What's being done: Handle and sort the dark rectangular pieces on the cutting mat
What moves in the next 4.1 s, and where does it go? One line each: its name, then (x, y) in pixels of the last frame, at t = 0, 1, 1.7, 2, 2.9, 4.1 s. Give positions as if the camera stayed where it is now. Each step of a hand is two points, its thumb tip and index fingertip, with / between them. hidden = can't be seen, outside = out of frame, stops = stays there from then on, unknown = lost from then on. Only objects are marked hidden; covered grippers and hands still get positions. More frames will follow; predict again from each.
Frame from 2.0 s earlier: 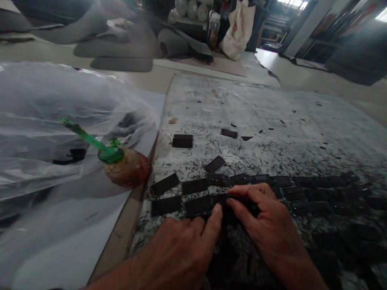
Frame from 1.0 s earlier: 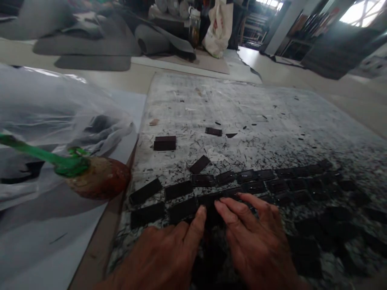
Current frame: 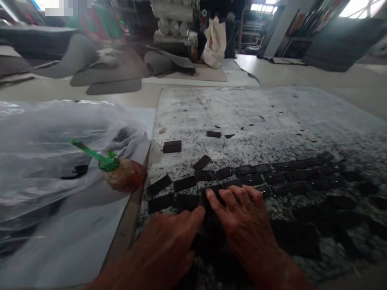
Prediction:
dark rectangular piece: hidden hidden hidden hidden (190, 214) (212, 179)
bunch of dark rectangular pieces: hidden (179, 212) (177, 221) (177, 231) (168, 238) (173, 194)
left hand: (174, 244)/(205, 212) (193, 208)/(202, 191) (162, 229)/(187, 200) (153, 241)/(187, 205) (168, 230)/(191, 204) (181, 193)/(196, 177)
right hand: (220, 208)/(209, 192) (233, 201)/(221, 192) (215, 208)/(205, 197) (210, 216)/(195, 209) (199, 220)/(194, 216) (225, 185)/(223, 188)

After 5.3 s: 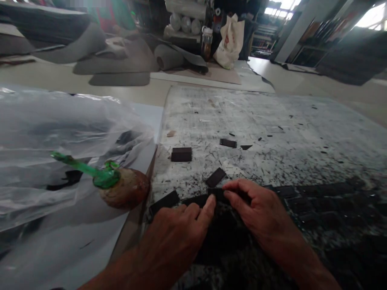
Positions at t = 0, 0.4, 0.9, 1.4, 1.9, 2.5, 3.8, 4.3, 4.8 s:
left hand: (190, 221)/(213, 199) (183, 224)/(212, 201) (178, 229)/(211, 202) (180, 228)/(211, 200) (177, 226)/(210, 193) (195, 217)/(213, 196) outside unknown
right hand: (229, 192)/(221, 192) (258, 205)/(243, 195) (242, 215)/(227, 197) (238, 211)/(226, 195) (228, 210)/(219, 194) (237, 208)/(223, 198) unknown

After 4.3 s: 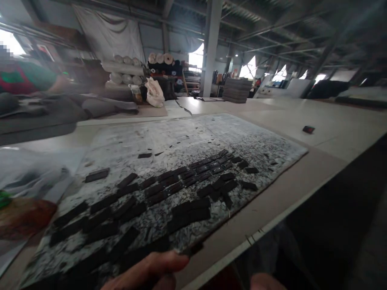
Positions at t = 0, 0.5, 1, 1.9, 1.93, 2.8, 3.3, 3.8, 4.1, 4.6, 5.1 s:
dark rectangular piece: hidden hidden hidden hidden hidden hidden (196, 243) (172, 194) (158, 196) (150, 201) (147, 202)
bunch of dark rectangular pieces: (97, 264) (144, 276) (192, 288) (174, 267) (171, 270) (174, 258) (170, 255) hidden hidden hidden hidden
right hand: (241, 286)/outside (232, 240)/(228, 232) (216, 246)/(213, 241) (231, 222)/(219, 213) (232, 220)/(220, 212) (212, 247)/(208, 248) (195, 250)/(203, 258) (177, 191)/(180, 195) (165, 193)/(167, 197) (159, 198)/(156, 202) (159, 198)/(154, 200)

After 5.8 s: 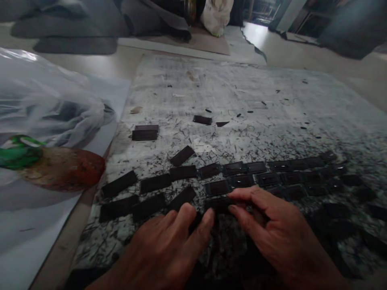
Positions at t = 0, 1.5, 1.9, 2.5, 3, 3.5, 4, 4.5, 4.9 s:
bunch of dark rectangular pieces: hidden hidden hidden hidden hidden (160, 252) (173, 250) (175, 247) (177, 245)
left hand: (190, 236)/(213, 214) (182, 233)/(212, 213) (191, 239)/(212, 215) (193, 233)/(209, 217) (175, 232)/(206, 217) (171, 246)/(207, 233) (214, 267)/(233, 232) outside (203, 245)/(192, 273)
right hand: (239, 204)/(230, 200) (244, 203)/(239, 207) (242, 227)/(226, 211) (235, 227)/(223, 207) (227, 231)/(214, 212) (224, 231)/(209, 210) (219, 233)/(207, 219) outside (245, 195)/(236, 193)

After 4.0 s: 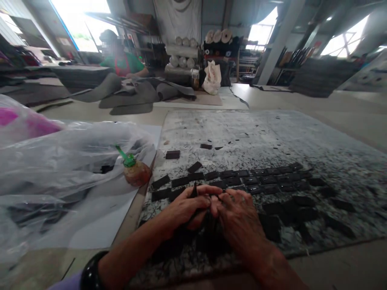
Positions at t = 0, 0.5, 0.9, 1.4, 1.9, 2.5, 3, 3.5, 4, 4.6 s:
left hand: (212, 200)/(223, 193) (229, 232)/(224, 255) (208, 199)/(204, 215) (203, 208)/(215, 191) (207, 203)/(213, 191) (208, 197)/(213, 190) stops
right hand: (220, 210)/(212, 200) (226, 215)/(214, 208) (231, 180)/(227, 181) (222, 180)/(219, 178) (222, 181)/(219, 178) (226, 179)/(222, 175) (228, 182)/(223, 176) (225, 180)/(222, 174) (226, 179)/(222, 173) (228, 178)/(225, 173)

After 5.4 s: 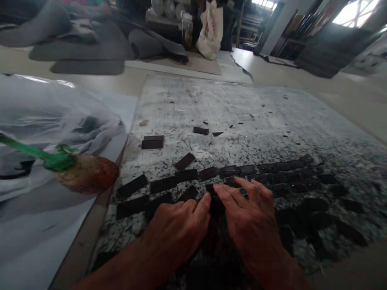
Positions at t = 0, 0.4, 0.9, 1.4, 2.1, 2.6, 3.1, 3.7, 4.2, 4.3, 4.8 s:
glossy dark rectangular piece: (209, 173) (209, 173) (209, 173) (209, 173) (209, 173) (206, 167) (208, 163) stops
glossy dark rectangular piece: (229, 171) (229, 171) (229, 171) (229, 171) (228, 173) (225, 154) (218, 148) (216, 148) (214, 147) stops
left hand: (205, 213)/(211, 196) (204, 209)/(212, 192) (207, 210)/(211, 193) (204, 210)/(210, 194) (200, 207)/(207, 202) (200, 208)/(207, 205) (200, 206)/(207, 205) (194, 178)/(181, 192) (187, 153)/(187, 152) (201, 144)/(192, 156) (213, 137)/(206, 143)
right hand: (226, 201)/(214, 189) (229, 204)/(216, 192) (242, 197)/(226, 186) (239, 196)/(225, 186) (240, 192)/(223, 180) (240, 164)/(229, 143) (231, 159)/(222, 136) (229, 159)/(219, 137) (229, 158)/(217, 139) (229, 158)/(216, 140) (233, 155)/(225, 136)

